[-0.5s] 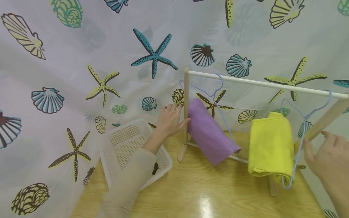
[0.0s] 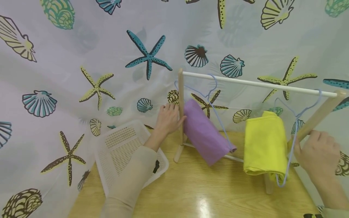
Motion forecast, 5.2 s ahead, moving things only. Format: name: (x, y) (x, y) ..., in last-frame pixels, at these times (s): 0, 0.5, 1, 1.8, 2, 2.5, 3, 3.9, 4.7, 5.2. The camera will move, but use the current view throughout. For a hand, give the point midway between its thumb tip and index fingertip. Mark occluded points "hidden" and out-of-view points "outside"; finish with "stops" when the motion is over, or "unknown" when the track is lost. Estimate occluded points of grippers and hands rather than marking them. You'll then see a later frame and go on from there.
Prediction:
wooden clothes rack with white bars: (252, 83) (253, 83) (249, 83) (244, 83) (243, 82) (241, 81) (237, 79) (234, 78) stops
left hand: (182, 112) (181, 112) (178, 113) (175, 115) (174, 115) (173, 117) (171, 117) stops
right hand: (301, 136) (300, 137) (297, 134) (291, 129) (290, 129) (286, 125) (280, 120) (276, 117) (283, 112) (272, 116)

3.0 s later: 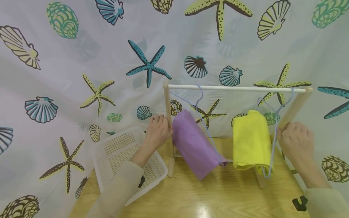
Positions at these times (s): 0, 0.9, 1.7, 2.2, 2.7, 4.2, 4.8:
right hand: (280, 130) (275, 126) (282, 122) (270, 126) (245, 132) (201, 130) (206, 131)

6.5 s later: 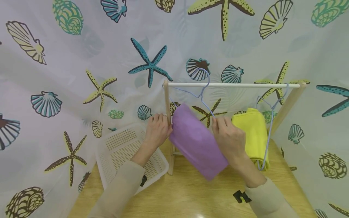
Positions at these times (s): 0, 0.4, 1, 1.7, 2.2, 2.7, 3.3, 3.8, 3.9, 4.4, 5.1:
folded purple cloth: (197, 142) (198, 145) (200, 150) (199, 155) (200, 156) (199, 157) (198, 157) (197, 156) (197, 156) (197, 159) (196, 160)
light blue wire hanger: (201, 101) (203, 103) (207, 113) (209, 119) (209, 119) (209, 121) (208, 122) (208, 122) (209, 122) (212, 122) (213, 124)
left hand: (169, 123) (169, 123) (169, 123) (168, 125) (170, 138) (175, 149) (185, 152) (185, 151) (185, 151) (186, 150) (188, 145)
right hand: (215, 122) (216, 126) (219, 134) (218, 141) (218, 143) (217, 146) (215, 145) (215, 145) (215, 145) (218, 146) (221, 149)

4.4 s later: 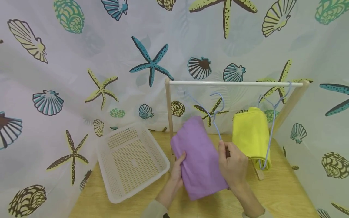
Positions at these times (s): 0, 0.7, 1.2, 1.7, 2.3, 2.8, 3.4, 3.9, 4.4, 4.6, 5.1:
folded purple cloth: (198, 158) (197, 159) (193, 153) (193, 150) (193, 148) (192, 152) (186, 160) (174, 169) (156, 171) (147, 169) (127, 159)
light blue wire hanger: (213, 121) (215, 123) (214, 124) (214, 128) (216, 131) (217, 128) (218, 126) (214, 128) (216, 128) (216, 128) (218, 130)
left hand: (187, 149) (189, 144) (186, 140) (186, 136) (186, 135) (182, 140) (177, 147) (167, 153) (153, 154) (143, 150) (123, 143)
right hand: (220, 145) (222, 149) (221, 149) (222, 152) (225, 155) (224, 152) (225, 150) (224, 150) (226, 149) (227, 150) (230, 152)

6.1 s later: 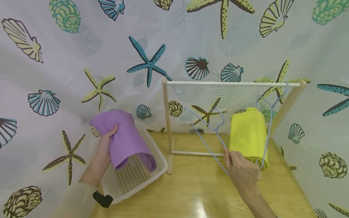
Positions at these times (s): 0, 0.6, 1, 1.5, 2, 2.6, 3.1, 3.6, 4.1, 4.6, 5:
folded purple cloth: (124, 139) (131, 141) (134, 142) (134, 147) (131, 154) (131, 157) (132, 160) stops
left hand: (122, 125) (128, 128) (131, 130) (132, 136) (125, 148) (120, 151) (131, 134) (143, 140) (144, 144) (148, 152) (149, 155)

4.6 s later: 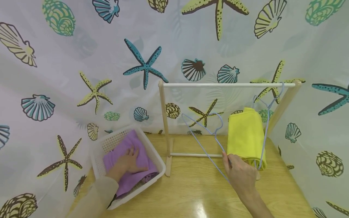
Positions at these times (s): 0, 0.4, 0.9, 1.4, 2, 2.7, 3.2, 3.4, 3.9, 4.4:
left hand: (145, 155) (147, 157) (143, 157) (138, 171) (139, 175) (132, 160) (132, 161) (132, 161) (138, 150) (151, 134)

